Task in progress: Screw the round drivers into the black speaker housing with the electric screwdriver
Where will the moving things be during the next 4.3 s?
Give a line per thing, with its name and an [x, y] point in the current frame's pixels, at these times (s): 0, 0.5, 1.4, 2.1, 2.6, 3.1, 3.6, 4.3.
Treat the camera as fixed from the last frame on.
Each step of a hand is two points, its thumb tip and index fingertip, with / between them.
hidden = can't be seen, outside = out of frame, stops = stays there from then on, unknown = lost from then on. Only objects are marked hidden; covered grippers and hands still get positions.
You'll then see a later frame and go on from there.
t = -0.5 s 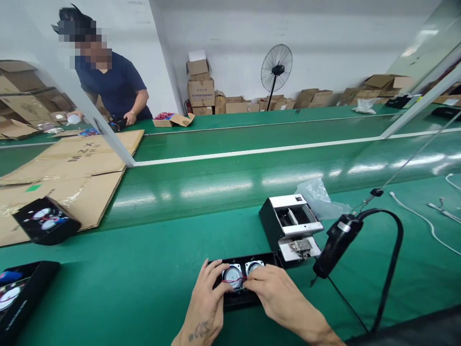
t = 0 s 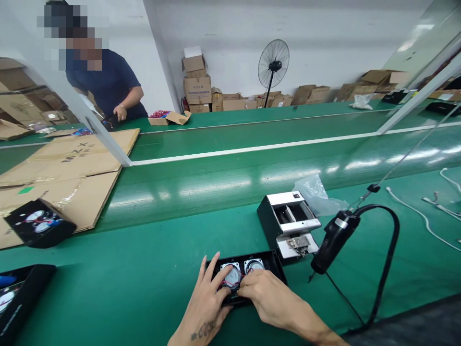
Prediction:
black speaker housing with two round drivers: [245, 278] [244, 277] [236, 259] [239, 257] [245, 276] [244, 275] [245, 267] [239, 261]
left hand: [234, 301]/[231, 293] [236, 302]/[237, 287] [232, 274]/[220, 266] [234, 276]/[223, 267] [232, 296]/[232, 293] [234, 292]/[232, 290] [234, 293]/[233, 284] [235, 273]/[223, 266]

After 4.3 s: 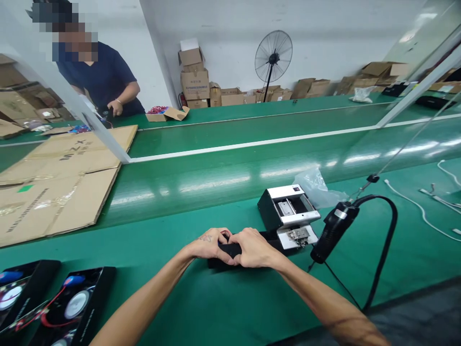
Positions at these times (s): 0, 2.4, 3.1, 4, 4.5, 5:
black electric screwdriver: [334, 232] hidden [263, 285] [251, 273] [256, 293] [308, 267]
left hand: [238, 264]/[226, 257] [238, 272]/[236, 268] [234, 267]/[237, 267] [240, 270]/[240, 261] [237, 269]/[240, 264] [232, 270]/[231, 268]

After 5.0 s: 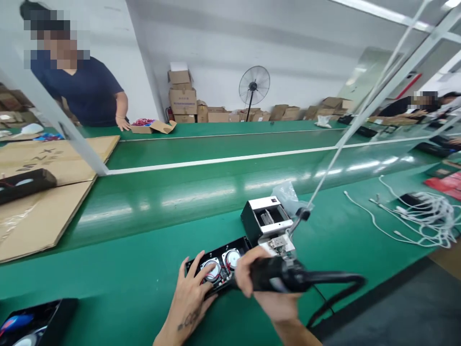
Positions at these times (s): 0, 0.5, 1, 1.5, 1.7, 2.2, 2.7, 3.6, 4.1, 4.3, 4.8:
black electric screwdriver: [281, 273] [320, 247] [294, 265] [288, 263] [297, 273] [302, 279] [297, 281] [282, 271] [302, 284] [301, 284] [286, 274]
left hand: [215, 287]/[214, 286] [231, 280]/[232, 274] [227, 280]/[230, 281] [230, 279]/[231, 280] [237, 283]/[235, 272] [234, 281]/[236, 278] [235, 282]/[234, 275] [228, 278]/[232, 276] [232, 278]/[235, 276] [231, 278]/[236, 276] [228, 280]/[230, 282]

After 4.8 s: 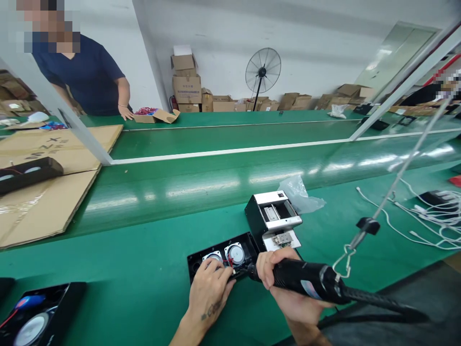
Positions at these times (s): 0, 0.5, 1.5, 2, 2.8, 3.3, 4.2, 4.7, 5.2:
black electric screwdriver: [295, 277] [292, 276] [313, 293] [322, 298] [304, 293] [313, 299] [315, 290] [313, 283] [310, 258]
left hand: [231, 273]/[232, 275] [231, 272]/[232, 276] [235, 276]/[237, 278] [235, 275]/[238, 276] [238, 282]/[238, 281] [237, 280]/[238, 281] [240, 285]/[236, 275] [235, 282]/[234, 284] [223, 273]/[226, 274]
right hand: [345, 303]/[276, 269] [337, 301]/[271, 267] [318, 285]/[287, 282] [347, 307]/[294, 283] [363, 324]/[280, 285] [356, 327]/[285, 288] [380, 315]/[293, 278] [370, 301]/[292, 270] [363, 269]/[301, 243]

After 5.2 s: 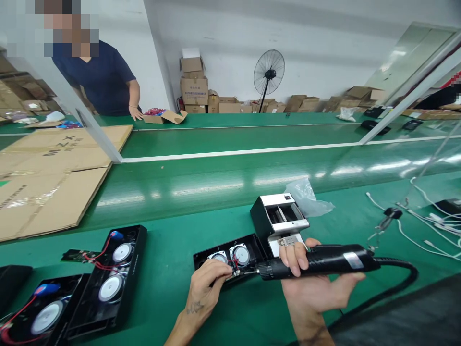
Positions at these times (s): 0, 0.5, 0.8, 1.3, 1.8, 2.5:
black electric screwdriver: [317, 261] [307, 257] [313, 262] [311, 275] [294, 284] [340, 272]
left hand: [228, 272]/[231, 274] [229, 274]/[230, 276] [244, 289]/[233, 264] [236, 273]/[236, 277] [239, 274]/[237, 278] [205, 277]/[222, 271]
right hand: [373, 274]/[308, 246] [358, 265]/[301, 244] [370, 278]/[305, 250] [358, 303]/[288, 264] [302, 280]/[270, 275] [409, 303]/[324, 257]

